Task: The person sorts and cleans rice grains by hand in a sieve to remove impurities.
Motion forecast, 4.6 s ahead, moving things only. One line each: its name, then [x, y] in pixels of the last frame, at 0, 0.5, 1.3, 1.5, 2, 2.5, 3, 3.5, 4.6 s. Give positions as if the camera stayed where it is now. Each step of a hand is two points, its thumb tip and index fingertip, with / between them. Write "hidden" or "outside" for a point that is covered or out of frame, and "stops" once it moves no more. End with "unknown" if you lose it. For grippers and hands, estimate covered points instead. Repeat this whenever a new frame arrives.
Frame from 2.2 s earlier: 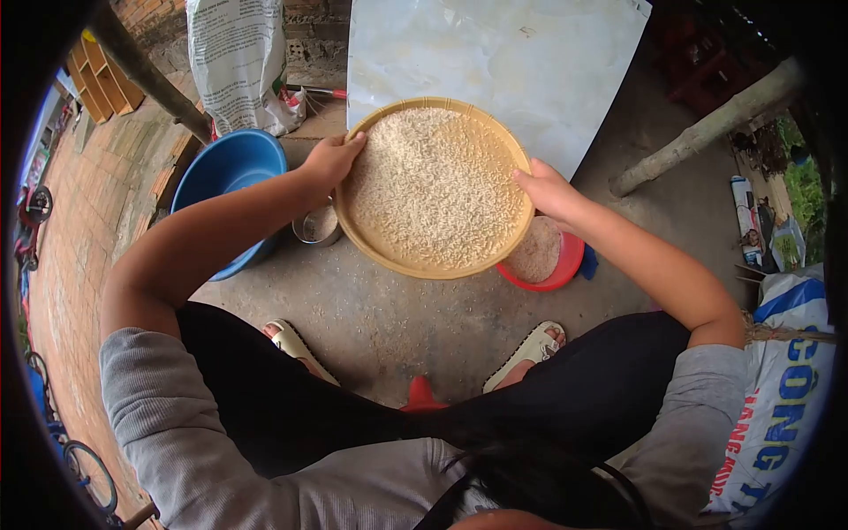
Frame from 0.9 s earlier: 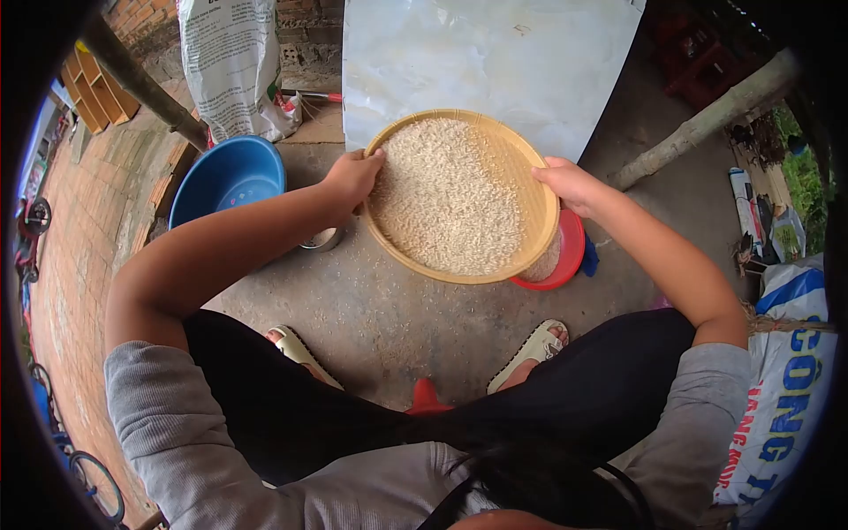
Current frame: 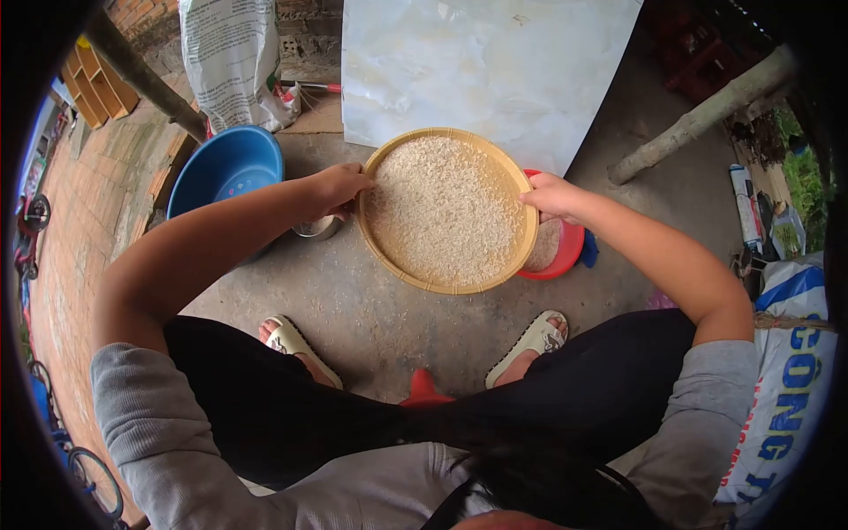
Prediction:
round yellow sieve with rice: [448, 211] [415, 228] [415, 241] stops
left hand: [372, 180]/[373, 186] [361, 245]/[358, 245] [431, 230]/[428, 213] [443, 259]/[441, 252] [434, 172]/[434, 190] [462, 191]/[464, 210] [431, 260]/[437, 238] [451, 247]/[452, 222] [405, 214]/[420, 217]
right hand: [517, 195]/[508, 194] [463, 197]/[460, 179] [456, 224]/[451, 206] [454, 223]/[451, 208] [452, 202]/[434, 210] [442, 219]/[429, 222] [459, 219]/[457, 235] [465, 215]/[456, 229] [405, 220]/[405, 219]

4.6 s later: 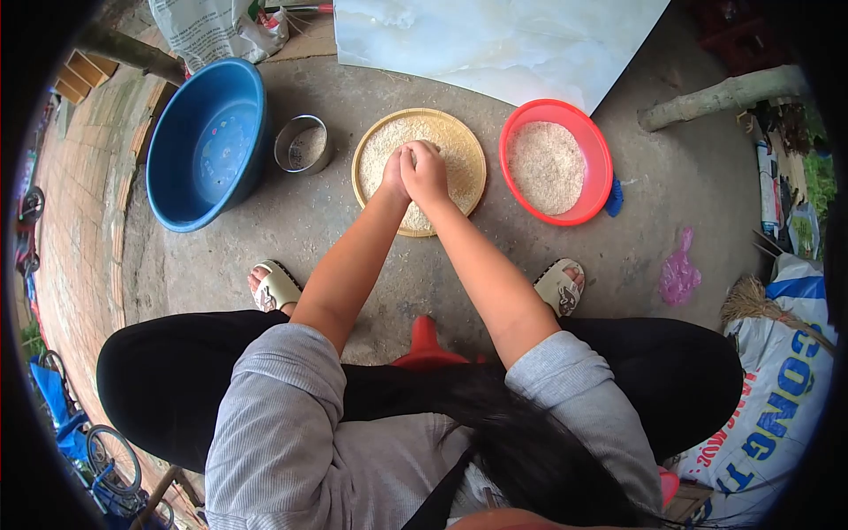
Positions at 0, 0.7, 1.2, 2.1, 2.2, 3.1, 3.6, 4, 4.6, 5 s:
small steel cup: [303, 144] [303, 144] [303, 144] [303, 144] [303, 144] [303, 144] [303, 144] [303, 144] [303, 144] [389, 119]
left hand: [407, 142]/[425, 146] [390, 147]/[391, 165] [391, 145]/[400, 158] [385, 154]/[391, 166] [387, 155]/[397, 164] [378, 156]/[380, 169] [390, 140]/[397, 146] [444, 145]/[441, 148] [293, 163]/[290, 169] [359, 130]/[361, 114]
right hand: [406, 149]/[407, 148] [429, 162]/[431, 140] [439, 170]/[436, 166] [440, 179]/[437, 175] [436, 175]/[435, 172] [426, 187]/[421, 182] [423, 150]/[417, 145] [439, 142]/[420, 142] [422, 141]/[423, 157] [372, 115]/[378, 102]

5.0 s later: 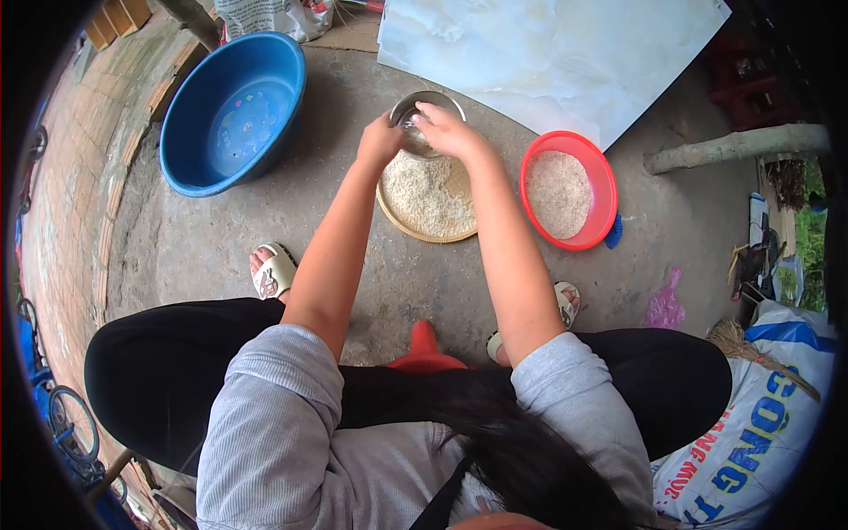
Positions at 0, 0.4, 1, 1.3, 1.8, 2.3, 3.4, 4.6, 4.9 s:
small steel cup: [427, 123] [363, 122] [324, 128] stops
left hand: [397, 128]/[400, 113] [344, 141]/[342, 135] [397, 151]/[376, 141] [443, 194]/[446, 191] [450, 184]/[449, 165] [471, 191]/[479, 179] [470, 219]/[476, 208] [460, 176]/[462, 171] [443, 167]/[440, 150]
right hand: [415, 116]/[420, 105] [495, 116]/[489, 121] [470, 180]/[471, 167] [474, 169]/[474, 161] [482, 158]/[471, 165] [478, 166]/[468, 172] [493, 173]/[493, 183] [483, 173]/[474, 182] [474, 174]/[474, 186]

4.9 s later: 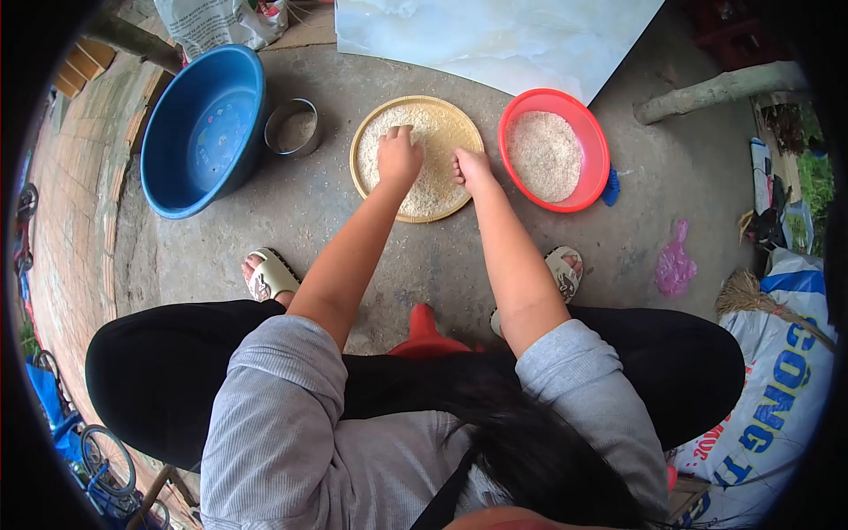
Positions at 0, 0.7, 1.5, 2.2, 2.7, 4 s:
small steel cup: [293, 127] [293, 127] [293, 127] [293, 127] [292, 126] [325, 118]
left hand: [415, 145]/[411, 128] [455, 174]/[460, 159] [407, 101]/[418, 104] [315, 116]/[331, 124] [328, 138]/[314, 130] [395, 112]/[392, 107]
right hand: [452, 147]/[453, 159] [477, 122]/[473, 137] [449, 104]/[438, 116] [403, 165]/[409, 135] [421, 153]/[447, 132] [421, 148]/[447, 128]

